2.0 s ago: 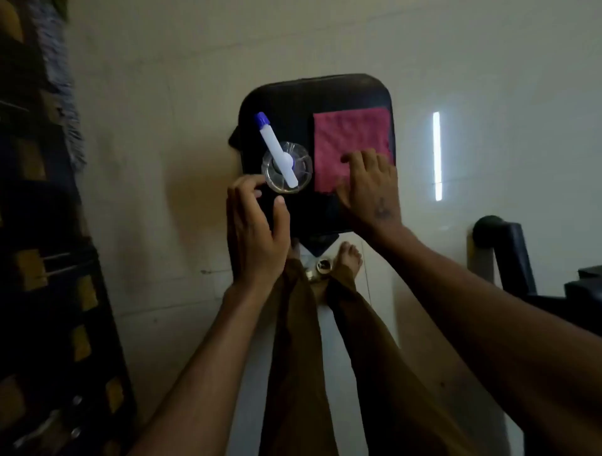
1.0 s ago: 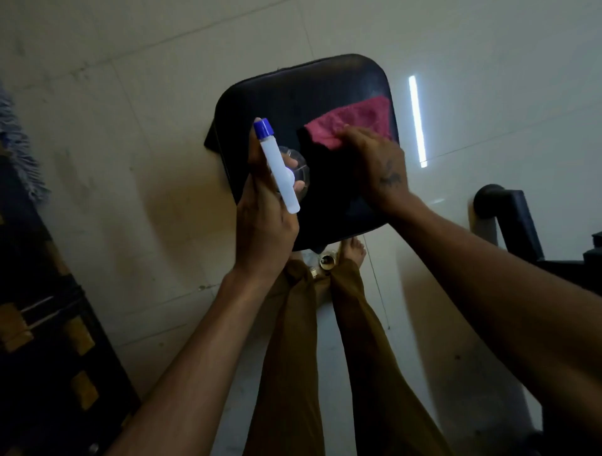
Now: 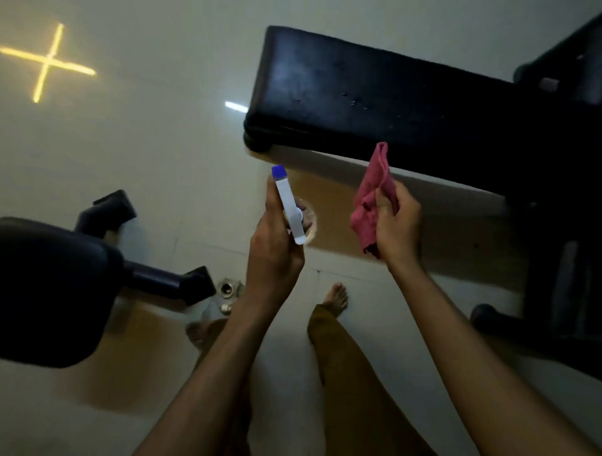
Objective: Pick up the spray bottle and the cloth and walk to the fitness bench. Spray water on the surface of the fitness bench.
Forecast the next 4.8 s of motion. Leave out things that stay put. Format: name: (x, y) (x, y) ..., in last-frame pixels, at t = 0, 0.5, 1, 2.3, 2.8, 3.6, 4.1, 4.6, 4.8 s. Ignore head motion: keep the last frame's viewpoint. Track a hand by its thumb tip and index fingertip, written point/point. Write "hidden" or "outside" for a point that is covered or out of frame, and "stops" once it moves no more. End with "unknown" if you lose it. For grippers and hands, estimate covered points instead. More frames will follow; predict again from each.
clear spray bottle with white and blue trigger: (295, 216) (468, 146) (482, 121) (442, 129) (406, 129) (436, 171) (470, 191) (497, 199) (503, 212)
pink cloth: (373, 199) (560, 136) (521, 125) (514, 133) stops
left hand: (297, 222)/(278, 179) (492, 141)/(483, 91) (503, 102)/(505, 61) (350, 98)/(328, 82) (316, 87)/(294, 71) (324, 95)/(306, 79) (372, 105)/(359, 84) (414, 118)/(405, 95) (433, 122)/(429, 98)
right hand: (381, 190)/(374, 177) (583, 127)/(574, 119) (505, 135)/(517, 119) (441, 70)/(428, 72) (391, 69)/(385, 74) (415, 108)/(405, 115) (458, 123)/(449, 130) (511, 129)/(496, 131) (519, 142)/(505, 145)

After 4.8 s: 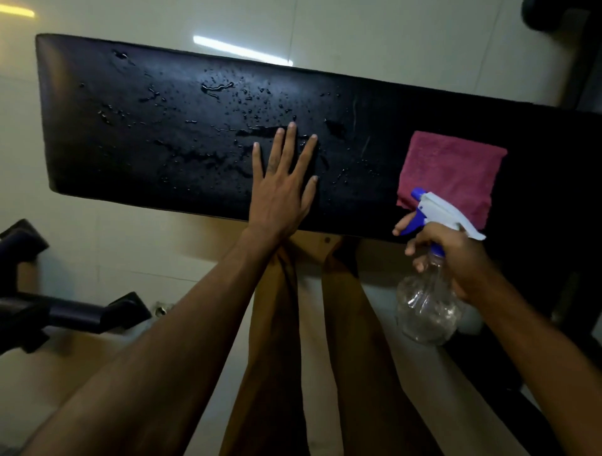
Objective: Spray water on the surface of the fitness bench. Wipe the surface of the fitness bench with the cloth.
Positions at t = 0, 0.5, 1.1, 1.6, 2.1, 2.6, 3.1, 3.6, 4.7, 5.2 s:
clear spray bottle with white and blue trigger: (435, 271) (500, 269) (574, 193) (568, 201) stops
pink cloth: (451, 177) (451, 177) (451, 177) (451, 177) (442, 182) (376, 135) (346, 124) (319, 134) (377, 212) (346, 157)
left hand: (313, 177)/(307, 136) (346, 182)/(344, 139) (375, 185)/(378, 141) (373, 185)/(378, 140) (348, 175)/(338, 132) (261, 152)/(241, 113) (248, 143)/(233, 106) stops
right hand: (416, 237)/(400, 234) (537, 233)/(522, 217) outside (593, 230)/outside (426, 157)/(443, 126) (347, 108)/(366, 68) (304, 117)/(327, 83) (279, 140)/(295, 105) (358, 203)/(379, 180) (305, 143)/(332, 117)

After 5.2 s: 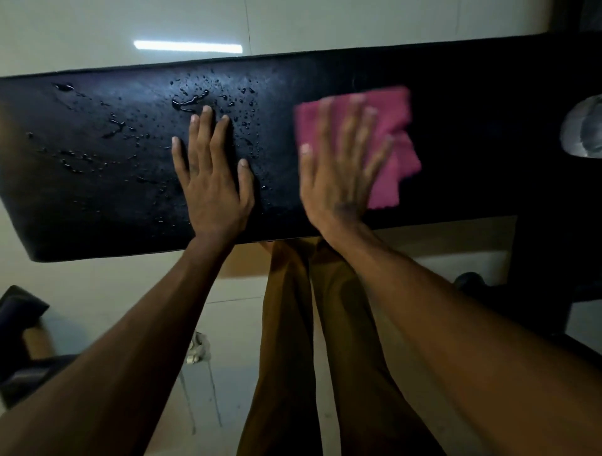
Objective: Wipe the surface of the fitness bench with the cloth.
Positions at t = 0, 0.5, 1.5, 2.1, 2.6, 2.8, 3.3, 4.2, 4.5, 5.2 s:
pink cloth: (357, 145) (287, 130) (273, 106) (263, 117) (154, 121) (228, 126) (90, 119) (33, 159) (6, 118) (33, 178)
left hand: (240, 157)/(215, 116) (226, 149)/(204, 115) (310, 113)/(284, 65) (301, 125)/(286, 79) (197, 117)/(159, 75) (257, 144)/(253, 96) (138, 122)/(109, 80) (65, 160)/(26, 130) (23, 117)/outside (41, 178)/(1, 159)
right hand: (308, 141)/(332, 103) (284, 114)/(283, 70) (360, 124)/(365, 82) (359, 125)/(365, 81) (333, 125)/(343, 79) (309, 131)/(317, 84) (236, 136)/(229, 90) (188, 162)/(180, 112) (188, 163)/(182, 112) (189, 154)/(186, 106)

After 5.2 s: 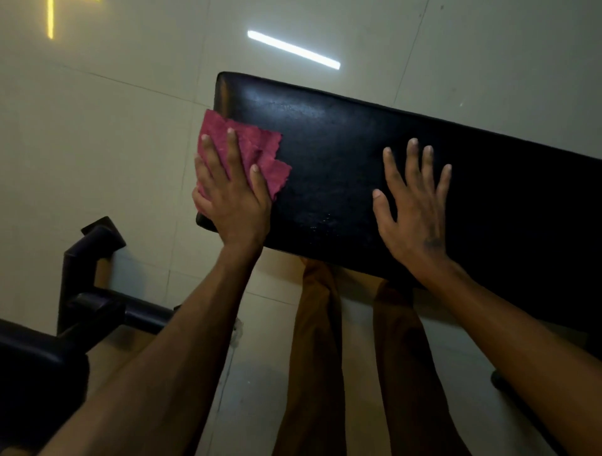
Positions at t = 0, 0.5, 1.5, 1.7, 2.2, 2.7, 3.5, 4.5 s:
pink cloth: (241, 162) (348, 228) (357, 216) (305, 173) (399, 234) (392, 249) (521, 284) (493, 208)
left hand: (250, 165)/(224, 138) (376, 236)/(344, 210) (374, 244)/(373, 195) (335, 187)/(306, 148) (382, 240)/(391, 198) (343, 190)/(342, 149) (355, 194)/(351, 151) (355, 194)/(351, 151)
right hand: (380, 189)/(395, 149) (427, 183)/(433, 148) (469, 198)/(481, 160) (459, 198)/(477, 161) (441, 211)/(452, 169) (370, 271)/(375, 235) (491, 284)/(538, 277) (461, 197)/(499, 180)

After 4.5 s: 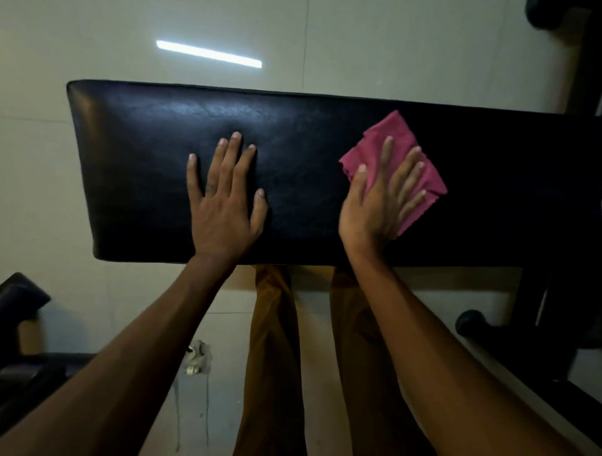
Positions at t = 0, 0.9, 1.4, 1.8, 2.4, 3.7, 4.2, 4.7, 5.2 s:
pink cloth: (393, 171) (381, 116) (382, 122) (402, 159) (423, 221) (472, 183) (500, 195) (500, 216) (517, 217)
left hand: (259, 186)/(242, 143) (259, 187)/(243, 142) (258, 188)/(242, 143) (285, 188)/(278, 142) (350, 197)/(348, 154) (390, 190)/(387, 144) (430, 177)/(425, 132) stops
right hand: (363, 167)/(393, 143) (351, 112)/(375, 88) (361, 143)/(359, 103) (390, 190)/(380, 146) (390, 239)/(407, 202) (439, 200)/(465, 158) (470, 209)/(495, 173) (476, 235)/(497, 195) (484, 232)/(518, 198)

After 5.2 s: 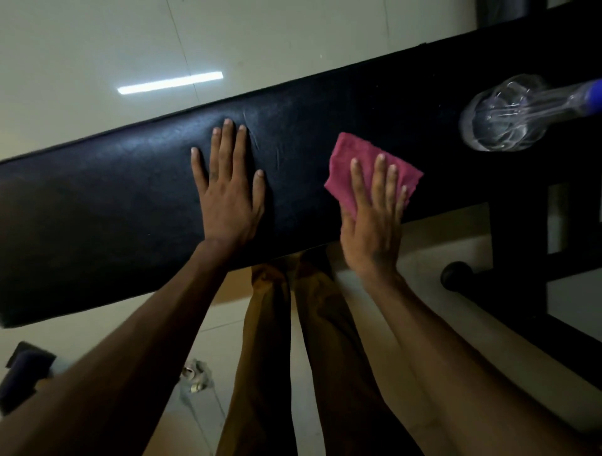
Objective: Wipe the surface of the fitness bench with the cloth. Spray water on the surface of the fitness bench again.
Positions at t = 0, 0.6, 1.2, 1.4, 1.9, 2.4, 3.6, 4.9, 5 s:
clear spray bottle with white and blue trigger: (531, 111) (531, 111) (531, 111) (531, 111) (531, 111) (484, 111) (426, 261) (517, 266) (499, 276)
pink cloth: (373, 177) (336, 180) (314, 172) (296, 177) stops
left hand: (258, 168)/(235, 127) (257, 173)/(235, 128) (229, 178)/(221, 137) (200, 166)/(196, 138) (350, 127)/(354, 95) (386, 151)/(387, 97) (401, 160)/(393, 111) (551, 139)/(565, 93) (535, 147)/(550, 103)
right hand: (343, 202)/(362, 159) (315, 209)/(320, 163) (282, 194)/(294, 149) (262, 204)/(273, 155) (484, 176)/(492, 159) (573, 61)/(582, 45) (472, 240)/(464, 225) outside outside/(601, 230)

